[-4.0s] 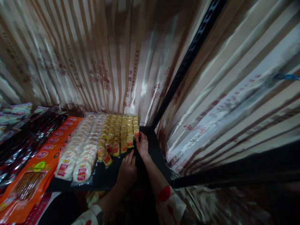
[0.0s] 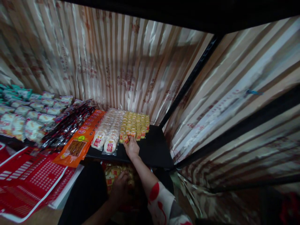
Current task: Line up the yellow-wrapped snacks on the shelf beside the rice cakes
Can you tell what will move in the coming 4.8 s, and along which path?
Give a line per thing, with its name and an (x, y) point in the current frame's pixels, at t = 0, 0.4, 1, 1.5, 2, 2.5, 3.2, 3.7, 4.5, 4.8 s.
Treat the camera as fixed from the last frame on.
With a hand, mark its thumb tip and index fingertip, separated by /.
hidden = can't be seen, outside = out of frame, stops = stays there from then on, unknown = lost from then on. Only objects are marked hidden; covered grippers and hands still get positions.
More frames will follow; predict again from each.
yellow-wrapped snack with red label: (126, 139) (131, 139) (152, 133) (149, 130) stops
left hand: (126, 180)/(131, 181) (128, 177)/(132, 179) (135, 154)/(139, 154) (138, 150)/(142, 148) (138, 150)/(142, 149) (138, 149)/(142, 149) (139, 158)/(143, 157) (116, 195)/(119, 193) (123, 178)/(127, 177) (131, 166)/(133, 166)
right hand: (125, 143)/(128, 138) (131, 142)/(134, 139) (152, 135)/(154, 134) (148, 132)/(151, 130) (150, 135)/(150, 132) (149, 134)/(150, 131) (150, 147)/(149, 144) unknown

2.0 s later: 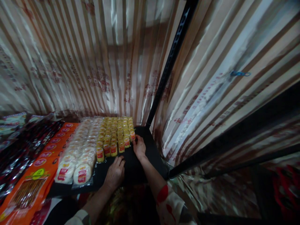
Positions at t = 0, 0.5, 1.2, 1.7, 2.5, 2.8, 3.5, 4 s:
yellow-wrapped snack with red label: hidden hidden hidden hidden hidden (114, 204) (121, 183) (135, 160)
left hand: (121, 165)/(126, 162) (121, 165)/(126, 162) (122, 177)/(127, 174) outside (103, 214)/(110, 207) (109, 198)/(113, 195) (119, 183)/(117, 174) (130, 167)/(132, 160)
right hand: (134, 140)/(134, 136) (133, 139)/(134, 135) (132, 162)/(131, 156) unknown

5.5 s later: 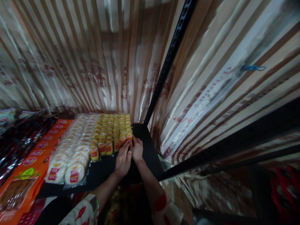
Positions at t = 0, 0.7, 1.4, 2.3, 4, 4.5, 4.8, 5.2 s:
right hand: (131, 141)/(132, 136) (137, 134)/(136, 131) (135, 128)/(130, 125) (136, 118)/(128, 118) unknown

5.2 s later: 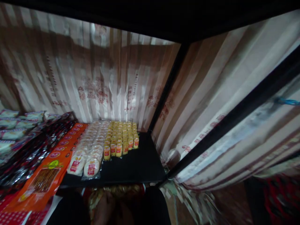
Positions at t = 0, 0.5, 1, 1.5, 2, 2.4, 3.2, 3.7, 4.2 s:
yellow-wrapped snack with red label: hidden (119, 204) (126, 189) (127, 185) (136, 179) (145, 161) (141, 129) (138, 127) (138, 126)
left hand: (108, 192)/(112, 196) (112, 192)/(114, 195) (121, 180)/(120, 183) (120, 178)/(118, 175) (130, 183)/(129, 181) (137, 170)/(135, 166) (144, 145)/(145, 137) (142, 142)/(143, 135) (142, 150)/(146, 143)
right hand: (112, 207)/(112, 198) (116, 214)/(116, 202) (130, 186)/(129, 180) (135, 180)/(134, 174) (139, 180)/(141, 175) (144, 161)/(145, 158) (142, 131)/(142, 129) (138, 129)/(139, 127) (138, 129)/(138, 129)

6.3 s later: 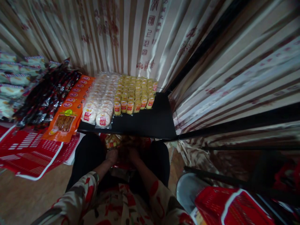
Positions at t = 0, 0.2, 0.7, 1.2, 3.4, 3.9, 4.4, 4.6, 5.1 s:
yellow-wrapped snack with red label: hidden hidden (127, 141) (142, 131) (156, 92) stops
right hand: (127, 152)/(125, 150) (127, 152)/(127, 149) (134, 146)/(133, 144) (149, 139)/(147, 132) unknown

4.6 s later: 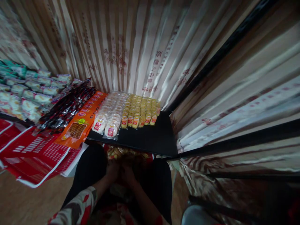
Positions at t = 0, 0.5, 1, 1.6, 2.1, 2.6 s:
yellow-wrapped snack with red label: hidden hidden (134, 164) (146, 154) (151, 150) (161, 138)
left hand: (115, 166)/(117, 164) (116, 167)/(120, 161) (128, 165)/(133, 156) (142, 152)/(144, 144) (148, 147)/(152, 140) (155, 145)/(158, 137)
right hand: (122, 170)/(117, 167) (125, 163)/(124, 162) (139, 164)/(137, 161) (152, 158)/(151, 155) (153, 152)/(152, 148) (162, 142)/(161, 139)

